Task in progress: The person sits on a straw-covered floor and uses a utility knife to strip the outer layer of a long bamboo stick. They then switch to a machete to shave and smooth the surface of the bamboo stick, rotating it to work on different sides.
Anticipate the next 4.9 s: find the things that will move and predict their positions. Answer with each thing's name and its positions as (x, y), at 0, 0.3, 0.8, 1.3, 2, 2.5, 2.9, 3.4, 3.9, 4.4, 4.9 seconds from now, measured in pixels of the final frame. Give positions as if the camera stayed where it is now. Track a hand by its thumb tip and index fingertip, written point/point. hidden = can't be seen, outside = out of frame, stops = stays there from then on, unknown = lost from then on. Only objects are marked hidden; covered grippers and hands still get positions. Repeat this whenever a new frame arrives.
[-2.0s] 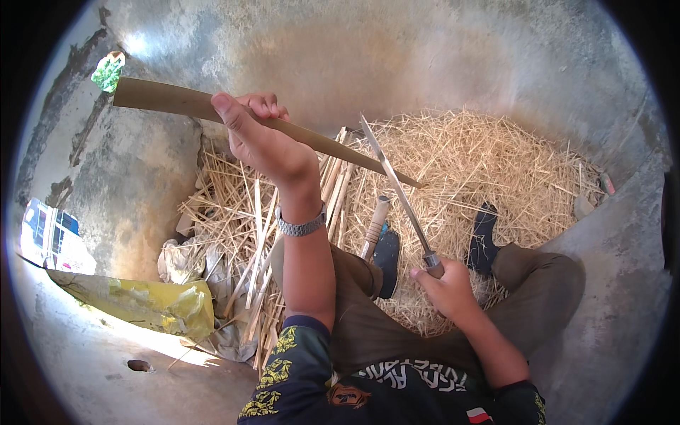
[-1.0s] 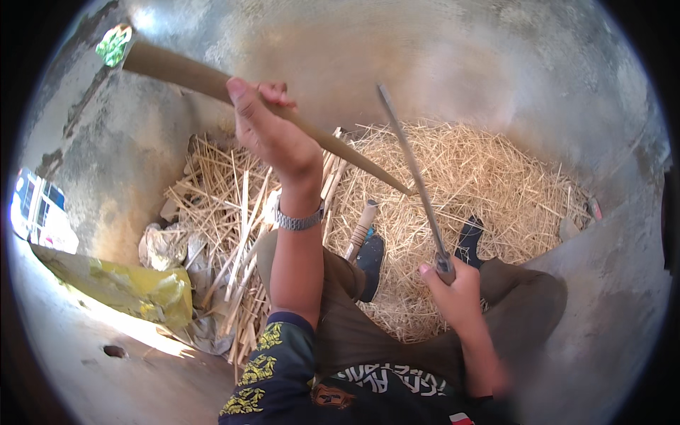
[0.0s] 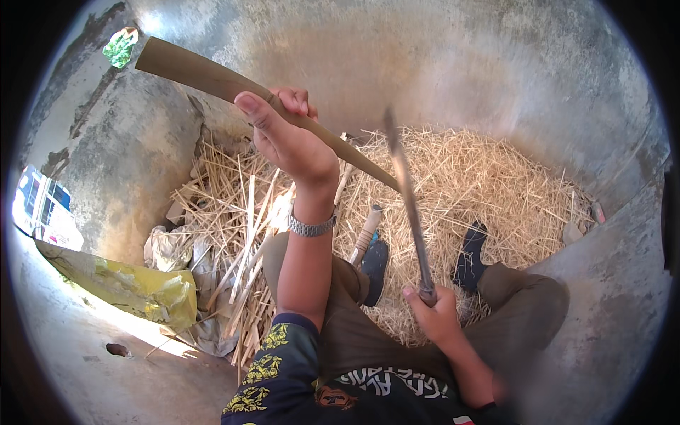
long bamboo strip: (300, 122) (296, 126) (301, 128) (308, 127) (304, 126) (301, 125) (299, 125) (308, 127) (312, 129) (309, 134) (315, 134)
machete: (410, 204) (425, 206) (394, 216) (394, 212) (398, 216) (398, 216) (395, 217) (398, 213) (380, 197) stops
left hand: (229, 103)/(289, 107) (228, 105)/(284, 109) (228, 107)/(288, 110) (242, 105)/(294, 105) (235, 101)/(295, 109) (234, 106)/(290, 112) (231, 98)/(286, 106) (246, 99)/(295, 104) (230, 99)/(275, 103) (222, 102)/(267, 108) (228, 101)/(277, 109)
right hand: (407, 294)/(417, 308) (415, 288)/(422, 303) (401, 296)/(409, 309) (404, 291)/(413, 304) (402, 298)/(412, 310) (403, 295)/(412, 308) (406, 291)/(414, 302) (414, 279)/(420, 289) (403, 260)/(406, 265) (399, 259)/(400, 264) (395, 258)/(397, 263)

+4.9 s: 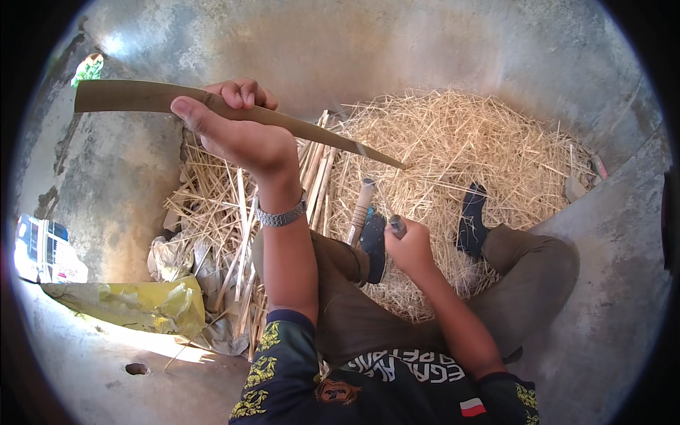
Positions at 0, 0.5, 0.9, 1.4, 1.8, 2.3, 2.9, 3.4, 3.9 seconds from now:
long bamboo strip: (268, 118) (271, 117) (270, 124) (256, 122) (250, 126) (250, 125) (256, 121) stops
machete: (370, 172) (355, 163) (371, 169) (357, 173) (345, 176) (367, 166) (362, 171) (373, 173) (357, 172)
left hand: (167, 108)/(225, 102) (167, 108)/(230, 100) (156, 117)/(222, 116) (153, 119)/(217, 115) (158, 122)/(207, 112) (158, 118)/(207, 110) (164, 112)/(216, 107) (156, 116)/(212, 108) (149, 128)/(220, 122)
right hand: (390, 232)/(392, 236) (383, 231)/(386, 234) (389, 237)/(394, 242) (374, 249)/(382, 259) (372, 256)/(378, 263) (382, 246)/(387, 256) (386, 246)/(391, 255) (392, 240)/(401, 251) (392, 244)/(403, 256)

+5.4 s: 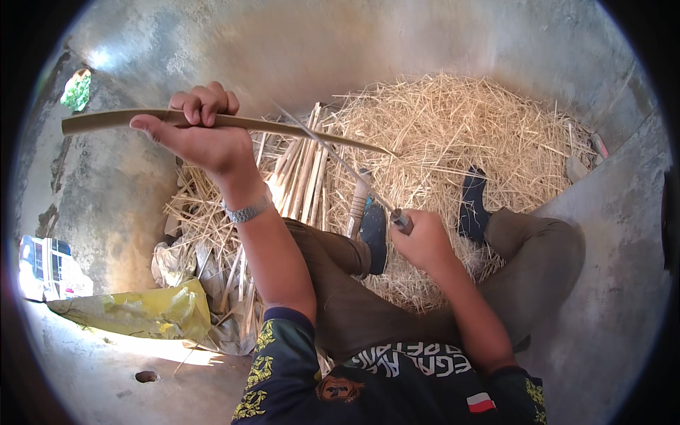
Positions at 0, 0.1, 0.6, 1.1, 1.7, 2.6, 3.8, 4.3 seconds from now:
machete: (347, 167) (370, 161) (381, 166) (350, 164) (364, 164) (384, 169) (363, 160) (374, 161)
left hand: (129, 135)/(194, 121) (130, 127)/(197, 114) (129, 128)/(198, 113) (136, 118)/(193, 105) (136, 121)/(192, 106) (132, 125)/(188, 115) (133, 120)/(205, 110) (136, 117)/(208, 107)
right hand: (395, 230)/(402, 235) (399, 224)/(404, 228) (404, 223)/(408, 227) (382, 234)/(387, 237) (385, 234)/(391, 241) (402, 232)/(407, 240) (391, 224)/(395, 227) (393, 223)/(399, 229)

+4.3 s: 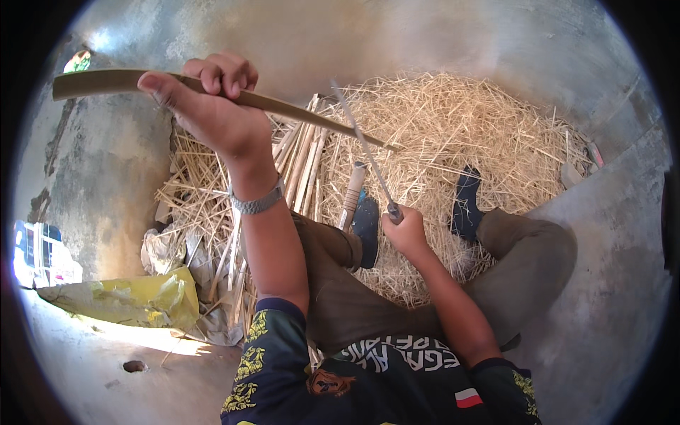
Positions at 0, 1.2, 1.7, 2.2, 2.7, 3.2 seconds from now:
long bamboo strip: (251, 99) (254, 104) (233, 104) (222, 106) (222, 106) (228, 107)
machete: (369, 154) (388, 166) (346, 153) (364, 139) (354, 150) (349, 155)
left hand: (134, 96)/(208, 91) (132, 94)/(188, 88) (132, 103)/(186, 98) (134, 100)/(189, 96) stops
right hand: (385, 217)/(391, 224) (395, 219)/(398, 227) (378, 231)/(386, 241) (387, 225)/(397, 236) (392, 231)/(403, 242) (391, 231)/(402, 241)

